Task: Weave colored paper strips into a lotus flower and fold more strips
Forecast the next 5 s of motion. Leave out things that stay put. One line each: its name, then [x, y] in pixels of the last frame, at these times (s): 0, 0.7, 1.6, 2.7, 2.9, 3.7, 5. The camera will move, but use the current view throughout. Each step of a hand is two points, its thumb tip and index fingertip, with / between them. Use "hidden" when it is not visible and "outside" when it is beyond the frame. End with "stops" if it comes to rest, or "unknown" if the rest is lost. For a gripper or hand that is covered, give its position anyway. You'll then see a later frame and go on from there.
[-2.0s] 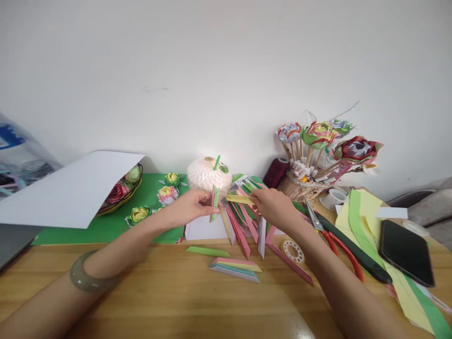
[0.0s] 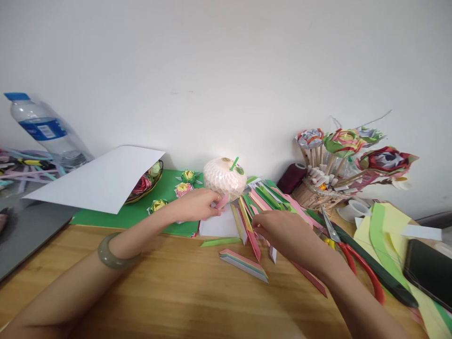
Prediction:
pink and green paper strip bundle: [222, 202] [224, 202] [225, 200] [230, 206] [234, 206] [238, 193] [235, 193]
green folded paper strip: hidden hidden hidden [261, 197] [263, 188] [239, 191] hidden
left hand: [221, 211]/[213, 213] [223, 212]/[215, 213] [226, 211]/[216, 210] [235, 214]/[227, 214] [239, 213]/[234, 214] [245, 200]/[240, 203] [241, 195]/[241, 197]
right hand: [266, 227]/[264, 239] [256, 233]/[257, 244] [283, 193]/[276, 196] [267, 202]/[273, 212] [273, 191]/[269, 198] [246, 208]/[241, 215] [243, 203]/[237, 206]

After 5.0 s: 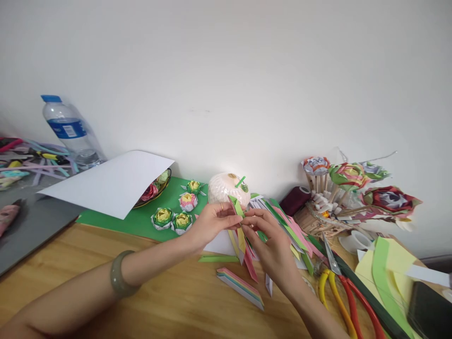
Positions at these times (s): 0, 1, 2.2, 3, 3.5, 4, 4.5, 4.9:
pink and green paper strip bundle: [239, 213] [236, 217] [234, 231] [285, 263] [331, 269] [332, 272] [331, 275] [324, 271]
left hand: [244, 216]/[244, 217] [244, 217]/[241, 218] [240, 231]/[235, 234] [258, 239]/[256, 248] [266, 222]/[264, 230] [263, 217]/[260, 223] [260, 224]/[259, 229] [269, 215]/[267, 219]
right hand: [246, 224]/[239, 226] [245, 232]/[233, 229] [238, 236]/[232, 245] [293, 269]/[294, 284] [329, 257]/[319, 269] [329, 259]/[317, 275] [328, 261]/[316, 272] [324, 261]/[311, 269]

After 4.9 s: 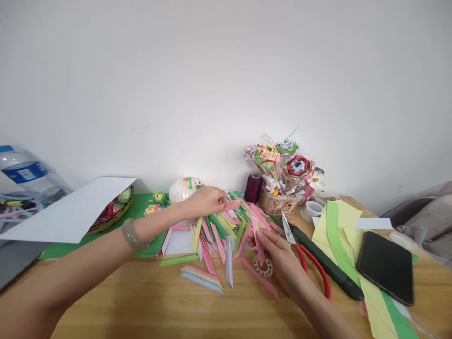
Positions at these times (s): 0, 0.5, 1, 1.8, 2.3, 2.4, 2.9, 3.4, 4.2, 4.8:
pink and green paper strip bundle: [258, 239] [239, 238] [215, 214] [204, 206] [204, 208] [204, 208] [202, 211] [199, 260] [196, 293] [199, 294]
pink folded paper strip: [232, 204] [216, 222] [203, 213] [197, 205] hidden hidden hidden hidden hidden hidden
left hand: [221, 205]/[220, 209] [211, 225]/[208, 224] [202, 219]/[199, 219] [198, 208]/[196, 208] [198, 207]/[204, 209] [199, 209]/[206, 206] [195, 215]/[201, 214] [184, 262]/[187, 260] [183, 285]/[189, 288] [197, 243]/[211, 237]
right hand: [254, 230]/[251, 241] [234, 230]/[235, 247] [208, 208]/[213, 222] [193, 200]/[204, 207] [192, 204]/[202, 210] [193, 204]/[203, 208] [200, 200]/[206, 189] [206, 266]/[197, 258] [205, 291]/[202, 297] [228, 229]/[228, 236]

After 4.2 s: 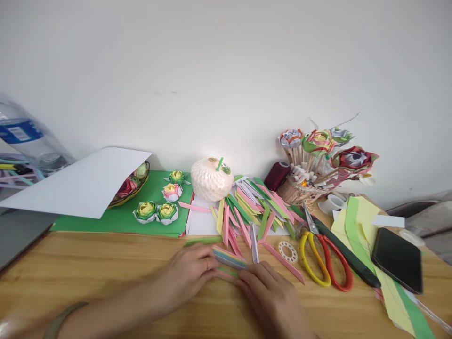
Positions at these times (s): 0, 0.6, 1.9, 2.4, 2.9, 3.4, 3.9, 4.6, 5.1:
white folded paper strip: [254, 245] [254, 245] [254, 245] [254, 245] [254, 245] [253, 244] [263, 197] [254, 224] [254, 226]
left hand: [219, 270]/[222, 271] [226, 228]/[239, 224] [224, 213]/[232, 213] [222, 214]/[229, 215] [221, 213]/[230, 216] [219, 211]/[230, 214] [217, 196]/[224, 198] [217, 209]/[219, 207] [224, 206]/[223, 205]
right hand: [245, 277]/[238, 281] [256, 217]/[254, 223] [253, 217]/[256, 214] [255, 217]/[250, 221] [263, 207]/[259, 206] [262, 234]/[251, 239] [265, 203]/[263, 205] [258, 217]/[257, 220] [260, 208]/[258, 197]

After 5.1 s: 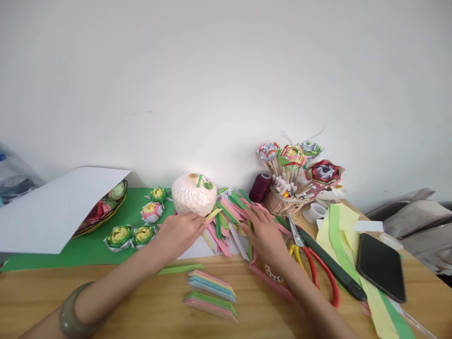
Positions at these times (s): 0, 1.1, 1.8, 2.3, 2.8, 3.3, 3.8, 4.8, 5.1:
yellow folded paper strip: hidden hidden [269, 201] [223, 220] [214, 221] [210, 216] [201, 204] [203, 220] [206, 227]
light green folded paper strip: hidden hidden [260, 201] [260, 201] [250, 202] [248, 199] [189, 196] [192, 216] [195, 227]
left hand: [205, 224]/[206, 222] [236, 221]/[247, 224] [233, 219]/[241, 221] [236, 224]/[236, 226] [223, 222]/[224, 221] [220, 218]/[220, 224] [210, 208]/[217, 215] [210, 208]/[212, 215] [214, 216]/[216, 224]
right hand: [243, 222]/[242, 210] [273, 232]/[269, 238] [282, 209]/[282, 219] [234, 236]/[236, 244] [259, 200]/[255, 199] [259, 193]/[255, 196] [219, 219]/[209, 220] [225, 226]/[216, 230] [209, 261]/[202, 197]

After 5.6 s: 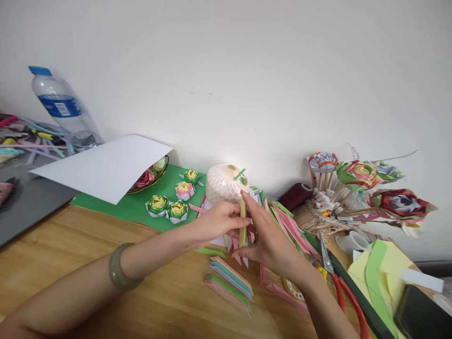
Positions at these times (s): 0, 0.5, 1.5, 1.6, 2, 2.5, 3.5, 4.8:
yellow folded paper strip: [242, 224] [238, 208] [236, 205] [236, 204] [234, 199] stops
light green folded paper strip: [245, 224] [241, 208] [240, 205] [240, 204] [239, 199] [243, 200] stops
left hand: [258, 222]/[259, 228] [247, 205]/[254, 207] [247, 203]/[252, 205] [247, 203]/[253, 205] [244, 197]/[249, 197] stops
right hand: [235, 251]/[243, 193] [269, 210]/[263, 195] [235, 231]/[236, 240] [235, 231]/[237, 240] [252, 218]/[256, 220] [283, 217]/[279, 220] [268, 223]/[267, 224] [259, 222]/[258, 226]

